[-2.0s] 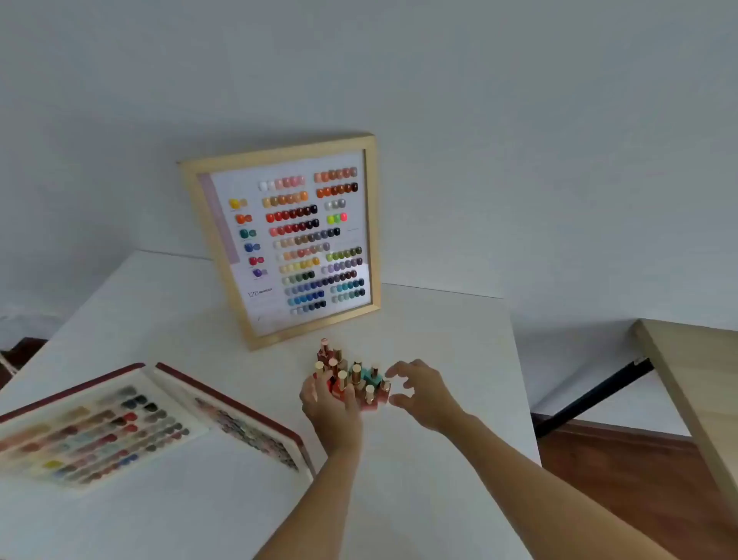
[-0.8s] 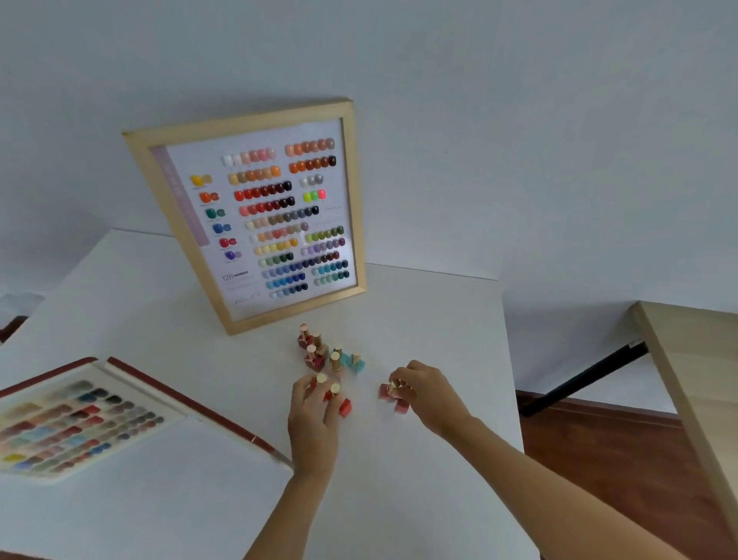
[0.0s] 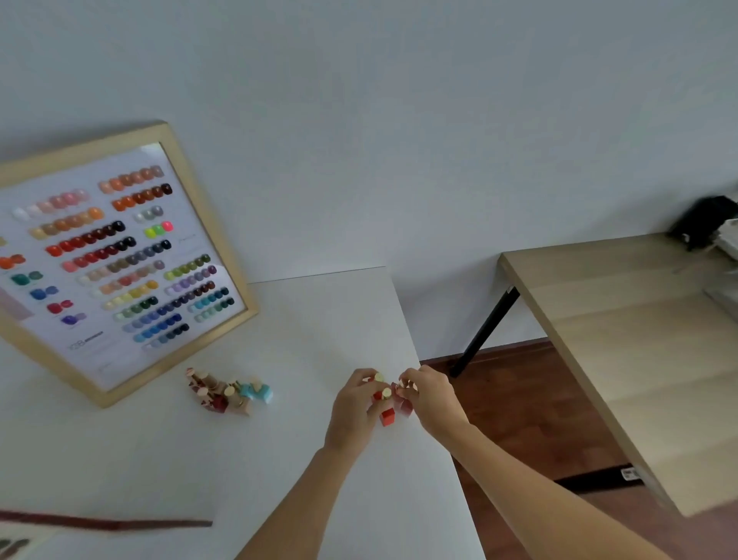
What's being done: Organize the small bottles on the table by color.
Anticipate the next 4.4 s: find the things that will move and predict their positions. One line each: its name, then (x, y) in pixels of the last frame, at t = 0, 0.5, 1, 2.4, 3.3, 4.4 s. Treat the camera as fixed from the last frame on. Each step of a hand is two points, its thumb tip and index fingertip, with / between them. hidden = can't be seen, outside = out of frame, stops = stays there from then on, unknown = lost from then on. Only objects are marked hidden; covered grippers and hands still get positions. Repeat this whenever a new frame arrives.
pair of turquoise nail polish bottles: (257, 391) (257, 391) (257, 391) (288, 395) (357, 414) (362, 417)
pair of dark red nail polish bottles: (206, 391) (206, 391) (206, 391) (206, 391) (206, 391) (198, 378)
beige nail polish bottle: (238, 401) (238, 401) hidden (247, 409) (345, 423) (347, 425)
left hand: (388, 397)/(387, 389) (391, 402)/(390, 384) (245, 387)/(233, 379) (250, 409)/(248, 399) (342, 425)/(355, 404) (188, 376)/(185, 362)
right hand: (402, 388)/(403, 387) (407, 376)/(404, 371) (325, 347)/(317, 335) (286, 378)/(280, 381) (369, 401)/(363, 396) (214, 371)/(207, 359)

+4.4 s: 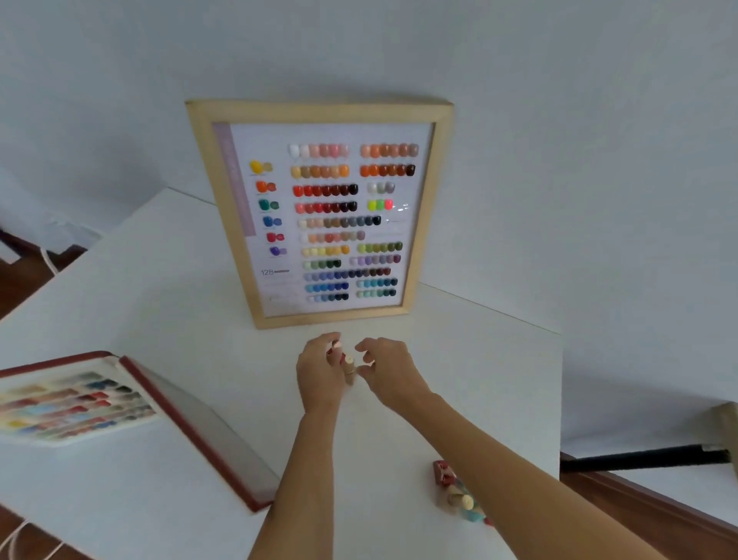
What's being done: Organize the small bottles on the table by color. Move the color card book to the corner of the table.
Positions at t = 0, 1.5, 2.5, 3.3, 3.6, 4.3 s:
red-covered color card book: (133, 404) (133, 404) (133, 404) (171, 401) (177, 390) (73, 297)
pair of dark red nail polish bottles: (337, 352) (473, 439) (456, 460) stops
beige nail polish bottle: (349, 369) (495, 447) (490, 453) (490, 453) (490, 453) hidden
left hand: (333, 349)/(336, 334) (481, 445)/(488, 437) (448, 376)/(451, 320) outside outside outside
right hand: (360, 363)/(358, 345) (505, 443)/(502, 434) (470, 383)/(458, 369) (185, 458)/(202, 441) (199, 441)/(211, 443) (77, 280)/(85, 278)

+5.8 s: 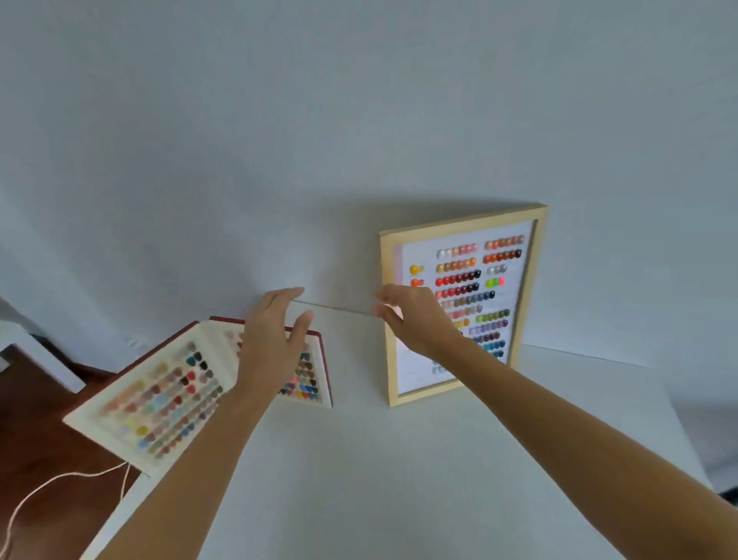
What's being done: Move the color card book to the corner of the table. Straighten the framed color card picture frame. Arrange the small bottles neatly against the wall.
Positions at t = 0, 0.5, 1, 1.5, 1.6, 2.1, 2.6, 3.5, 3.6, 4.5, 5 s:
wood-framed color chart: (461, 300) (456, 304) (451, 305) (458, 297) (461, 295) (465, 288) (464, 288) (454, 279) stops
pair of dark red nail polish bottles: (626, 499) (626, 499) (626, 499) (626, 499) (626, 499) (626, 499) (626, 499) (626, 499) (626, 499) (635, 498) (641, 495)
left hand: (307, 310)/(303, 291) (411, 323)/(398, 299) (397, 319)/(389, 304) (397, 298)/(391, 284) (400, 293)/(393, 279) (403, 283)/(397, 268) (403, 285)/(395, 269) (418, 295)/(406, 262) (441, 305)/(430, 271) (643, 521)/(660, 471) (650, 487)/(651, 479)
right hand: (376, 304)/(376, 294) (530, 315)/(528, 310) (522, 312)/(537, 293) (535, 316)/(538, 307) (535, 318)/(539, 308) (536, 315)/(541, 306) (534, 314)/(541, 305) (574, 336)/(581, 326) (601, 353)/(603, 345) (719, 540)/(702, 501) (707, 531)/(701, 506)

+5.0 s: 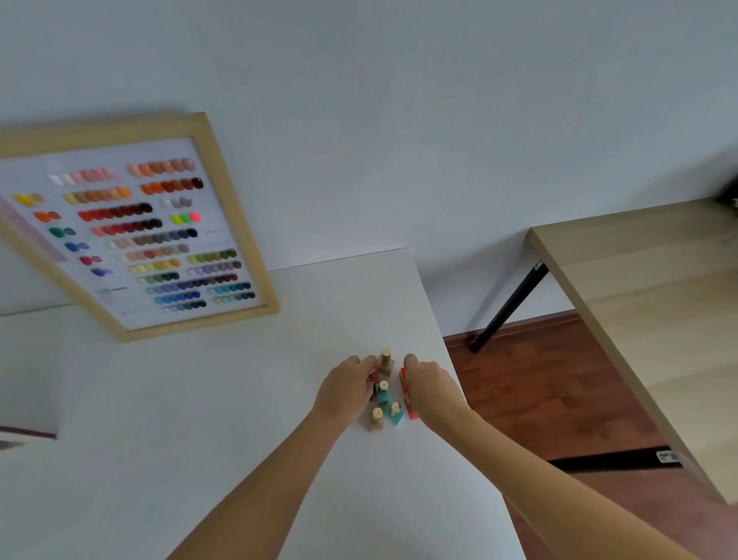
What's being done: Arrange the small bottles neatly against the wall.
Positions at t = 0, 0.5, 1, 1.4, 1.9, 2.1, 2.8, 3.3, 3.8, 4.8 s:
pair of bright red nail polish bottles: (408, 394) (412, 332) (394, 293) (391, 291) (384, 292) (383, 289) (385, 271) (393, 247) stops
pair of dark red nail polish bottles: (374, 380) (348, 351) (356, 307) (362, 303) (361, 298) (358, 299) (363, 278) (378, 250) stops
left hand: (370, 374)/(375, 365) (344, 334)/(345, 332) (354, 292)/(354, 290) (356, 293)/(360, 290) (361, 302)/(361, 274) (360, 309)/(347, 272) (363, 286)/(361, 277) (372, 260)/(375, 262) (376, 264)/(377, 260) (393, 434)/(375, 407)
right hand: (413, 390)/(409, 372) (419, 308)/(412, 305) (399, 278)/(390, 276) (401, 279)/(386, 277) (395, 295)/(377, 272) (390, 296)/(386, 263) (383, 280)/(390, 271) (401, 260)/(395, 259) (402, 260)/(400, 259) (438, 408)/(440, 390)

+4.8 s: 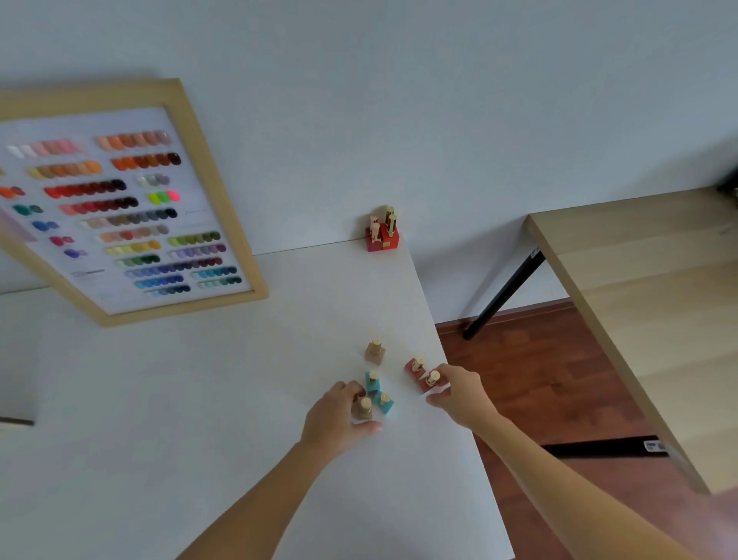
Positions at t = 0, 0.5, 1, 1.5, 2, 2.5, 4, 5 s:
pair of dusty pink nail polish bottles: (423, 375) (414, 375) (414, 365) (416, 361) (421, 354) (405, 339) (359, 247) (362, 237)
beige nail polish bottle: (363, 408) (350, 404) (347, 368) (370, 360) (378, 359) (379, 346) (345, 253) (348, 242)
beige nail polish bottle: (375, 351) (375, 351) (375, 351) (379, 346) (382, 341) (378, 331) (342, 238) (345, 225)
left hand: (382, 425)/(364, 396) (361, 412)/(351, 399) (354, 387)/(346, 360) (362, 364)/(372, 344) (370, 378)/(387, 333) (374, 355)/(375, 332) (362, 259)/(340, 251) (353, 300)/(348, 277)
right hand: (428, 398)/(431, 380) (405, 388)/(422, 387) (402, 377)/(415, 365) (403, 374)/(412, 352) (409, 369)/(416, 345) (396, 356)/(400, 329) (393, 250)/(402, 231) (401, 281)/(398, 271)

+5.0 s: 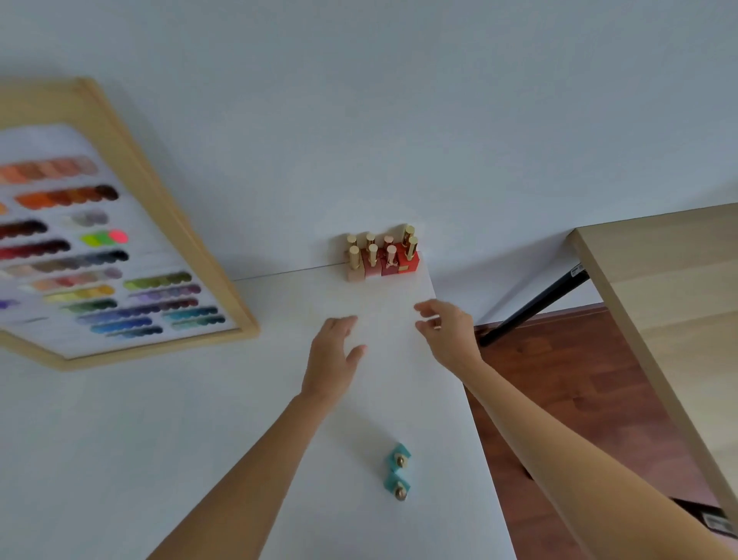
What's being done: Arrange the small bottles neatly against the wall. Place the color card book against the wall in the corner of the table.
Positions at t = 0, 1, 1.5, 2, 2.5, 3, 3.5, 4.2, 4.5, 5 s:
pair of turquoise nail polish bottles: (398, 472) (399, 474) (356, 385) (331, 289) (336, 266) (339, 268) (339, 268) (339, 268) (339, 268) hidden
left hand: (362, 345)/(356, 316) (408, 497)/(397, 460) (365, 407)/(352, 375) (341, 303)/(326, 280) (343, 282)/(331, 265) (341, 294)/(326, 280) (274, 379)/(264, 350) outside outside outside
right hand: (421, 321)/(417, 307) (411, 477)/(398, 464) (396, 381)/(395, 349) (367, 351)/(381, 314) (368, 351)/(382, 315) (369, 352)/(382, 315) (342, 367)/(348, 330) outside outside outside

